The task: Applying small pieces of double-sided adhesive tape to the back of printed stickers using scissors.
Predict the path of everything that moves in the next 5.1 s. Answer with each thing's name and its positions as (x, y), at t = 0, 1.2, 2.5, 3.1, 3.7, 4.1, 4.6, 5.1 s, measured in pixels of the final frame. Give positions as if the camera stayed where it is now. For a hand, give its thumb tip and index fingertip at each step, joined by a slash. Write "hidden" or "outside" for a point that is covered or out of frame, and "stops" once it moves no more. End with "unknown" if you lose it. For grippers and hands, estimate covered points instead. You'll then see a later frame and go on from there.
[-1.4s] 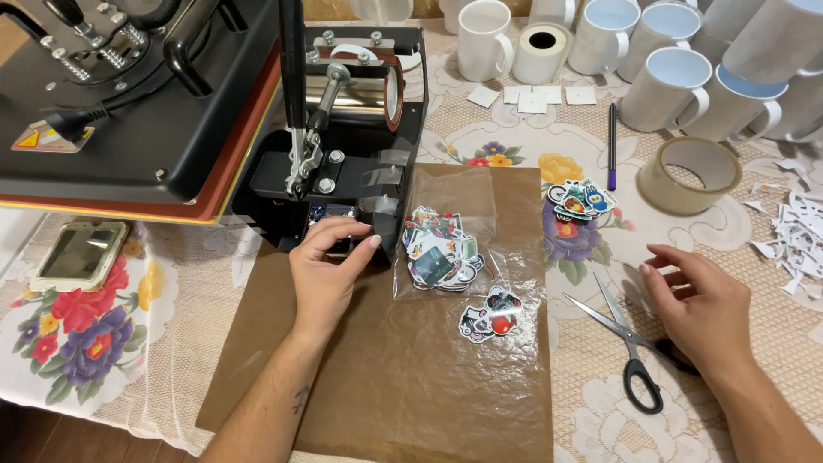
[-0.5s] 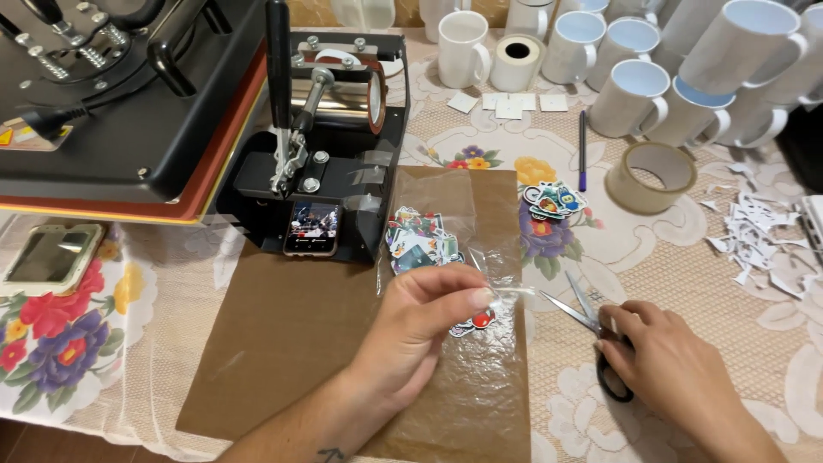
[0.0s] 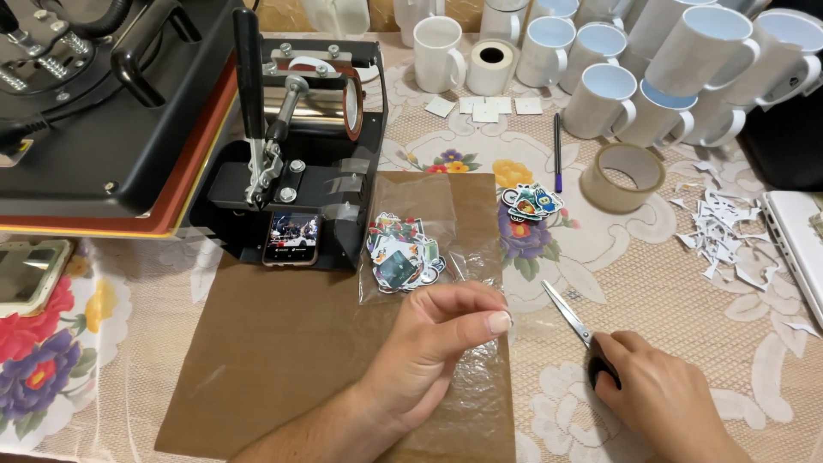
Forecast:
black-handled scissors: (590, 343) (553, 391) (543, 388) (553, 360) (580, 300) (571, 305) stops
clear adhesive tape strip: (525, 320) (534, 340) hidden hidden hidden hidden hidden hidden
left hand: (504, 324)/(501, 315) (515, 340)/(520, 335) (479, 334)/(450, 249) (514, 383)/(523, 376) (466, 381)/(476, 379) (460, 353)/(456, 343) (439, 329)/(433, 317) (434, 321)/(422, 297)
right hand: (605, 374)/(602, 341) (520, 446)/(528, 419) (589, 403)/(554, 373) (571, 395)/(560, 343) (590, 328)/(581, 288) (545, 321)/(547, 287) (461, 347)/(465, 302) (466, 329)/(463, 311)

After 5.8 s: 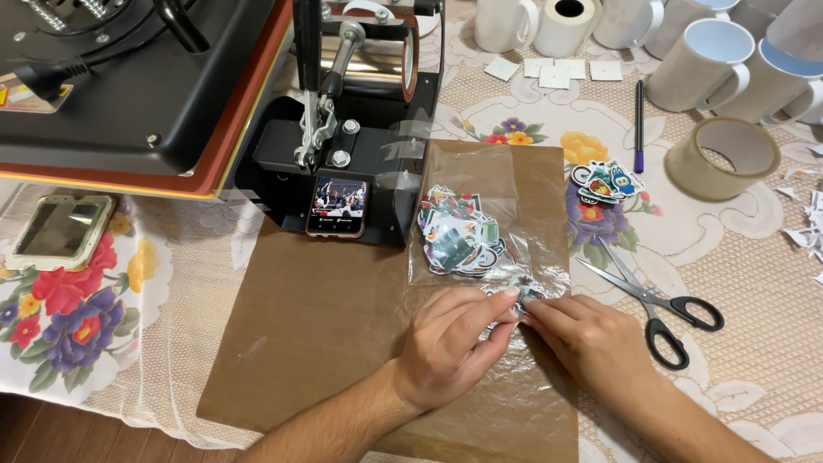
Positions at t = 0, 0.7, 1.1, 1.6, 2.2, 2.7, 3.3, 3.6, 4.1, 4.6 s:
red and black sticker: (525, 301) (520, 304) (520, 307) (519, 309) (520, 317) (519, 321) (528, 318) (560, 262) (614, 192) (614, 192)
left hand: (510, 314)/(507, 292) (519, 323)/(510, 302) (516, 316)/(498, 271) (514, 312)/(487, 260) (520, 319)/(482, 250) (524, 328)/(470, 237) (517, 319)/(482, 245) (507, 311)/(501, 269) (508, 316)/(509, 280) (511, 317)/(512, 277)
right hand: (526, 326)/(528, 309) (541, 320)/(529, 296) (537, 325)/(526, 300) (535, 328)/(524, 303) (533, 339)/(523, 315) (531, 342)/(530, 323) (539, 329)/(536, 310) (579, 288)/(574, 282) (565, 263)/(561, 252) (529, 289)/(527, 285)

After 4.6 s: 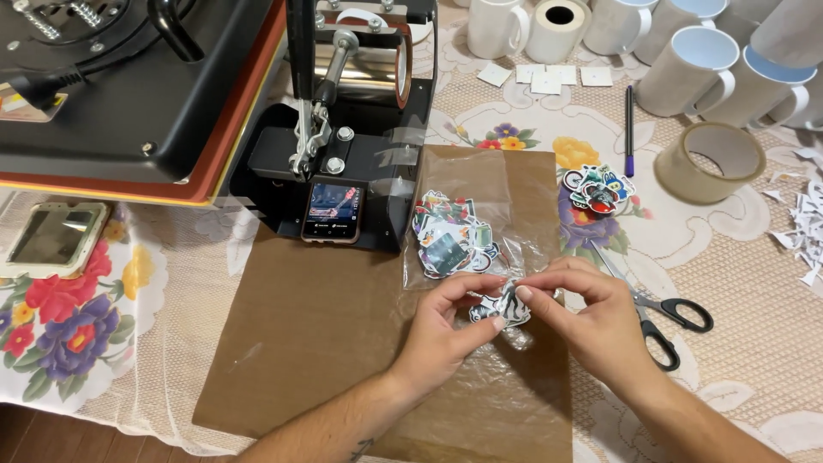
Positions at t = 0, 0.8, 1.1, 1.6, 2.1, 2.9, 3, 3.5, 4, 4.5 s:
black-handled scissors: (647, 305) (647, 305) (647, 305) (647, 305) (643, 301) (666, 329) (671, 330) (666, 408) (653, 392) (650, 391)
clear adhesive tape strip: (505, 295) (514, 311) (515, 311) (516, 309) (515, 304) (583, 316) (598, 317) (628, 323) stops
left hand: (502, 322)/(503, 282) (504, 313)/(500, 299) (505, 315)/(501, 301) (503, 310)/(496, 309) (499, 305)/(495, 300) (563, 324)/(556, 311) (579, 327)/(574, 316) (612, 337)/(610, 329) (607, 326)/(603, 322) (607, 322)/(602, 318)
right hand: (520, 294)/(518, 289) (535, 328)/(533, 321) (534, 328)/(532, 324) (537, 327)/(527, 308) (650, 326)/(654, 287) (670, 364)/(676, 310) (669, 368)/(665, 321) (600, 443)/(616, 402) (586, 420)/(599, 380) (585, 413)/(613, 398)

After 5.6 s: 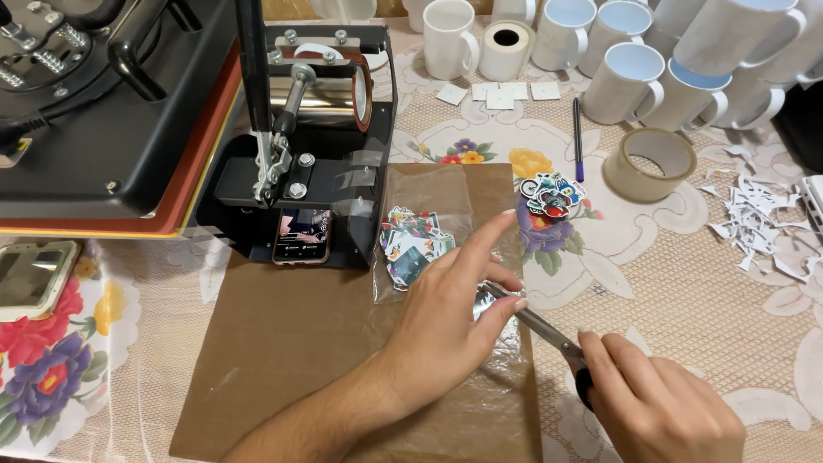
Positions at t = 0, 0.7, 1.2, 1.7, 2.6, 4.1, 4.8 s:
black-handled scissors: (568, 350) (584, 329) (599, 315) stops
black and white figure sticker: (475, 304) (475, 304) (475, 304) (467, 307) (501, 318) (491, 329) (544, 197)
left hand: (521, 301)/(512, 216) (532, 298)/(545, 252) (443, 294)/(410, 248) (435, 302)/(404, 254) (494, 332)/(455, 257) (504, 337)/(446, 249) (480, 319)/(470, 292)
right hand: (588, 346)/(590, 327) (575, 362)/(596, 318) (522, 340)/(519, 323) (475, 334)/(475, 309) (524, 331)/(516, 314) (511, 353)/(513, 336) (549, 233)/(545, 223)

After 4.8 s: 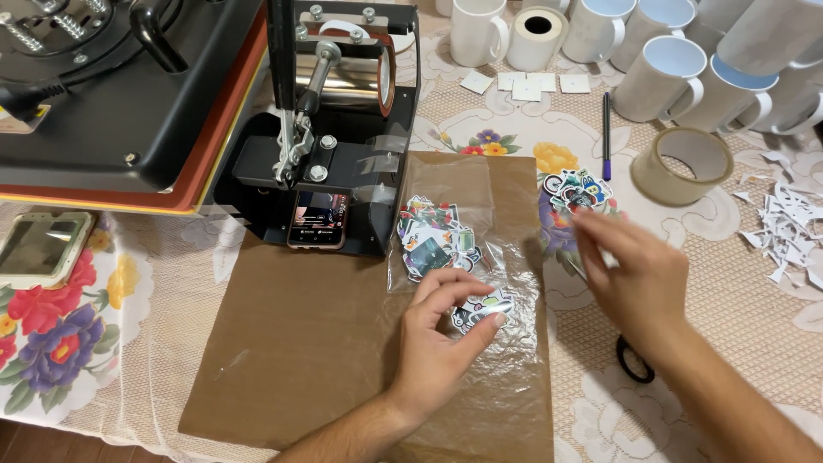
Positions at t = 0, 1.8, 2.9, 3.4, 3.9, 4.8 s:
black-handled scissors: (625, 332) (625, 332) (625, 332) (625, 332) (625, 332) (649, 397)
clear adhesive tape strip: (492, 307) (513, 313) (508, 312) (511, 315) (501, 313) (545, 331)
left hand: (500, 317)/(491, 289) (507, 351)/(520, 333) (498, 321)/(501, 313) (509, 333)/(512, 329) (498, 326)/(496, 328) (534, 341)/(535, 338)

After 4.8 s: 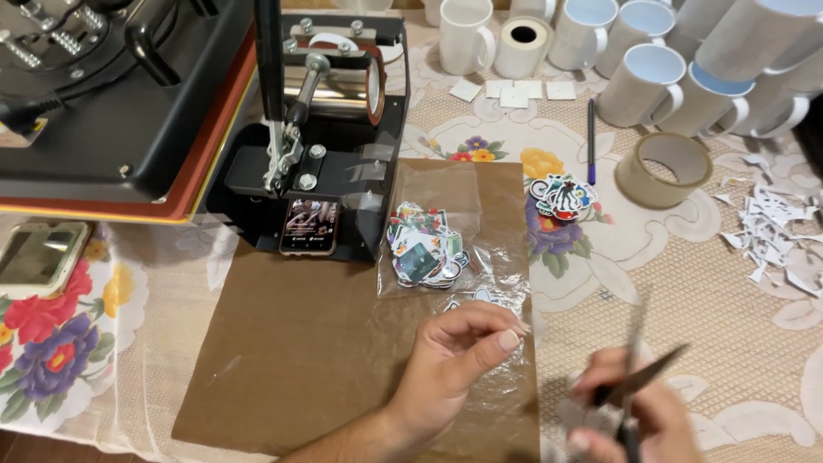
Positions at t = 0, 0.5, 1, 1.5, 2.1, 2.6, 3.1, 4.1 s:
black-handled scissors: (628, 392) (570, 401) (569, 396) (565, 394) (566, 393) (565, 399) (566, 360) (551, 353)
clear adhesive tape strip: (525, 329) (562, 357) (562, 363) (559, 362) hidden hidden hidden hidden
left hand: (514, 339)/(515, 336) (551, 363)/(553, 364) (554, 370)/(556, 372) (551, 369)/(552, 370) (549, 364)/(552, 367) (549, 366)/(551, 366) (505, 339)/(505, 293) (507, 328)/(521, 274)
right hand: (570, 427)/(586, 389) (520, 437)/(536, 403) (515, 429)/(532, 401) (516, 431)/(529, 400) (514, 423)/(534, 402) (514, 412)/(536, 390) (586, 353)/(589, 345) (573, 357)/(576, 347)

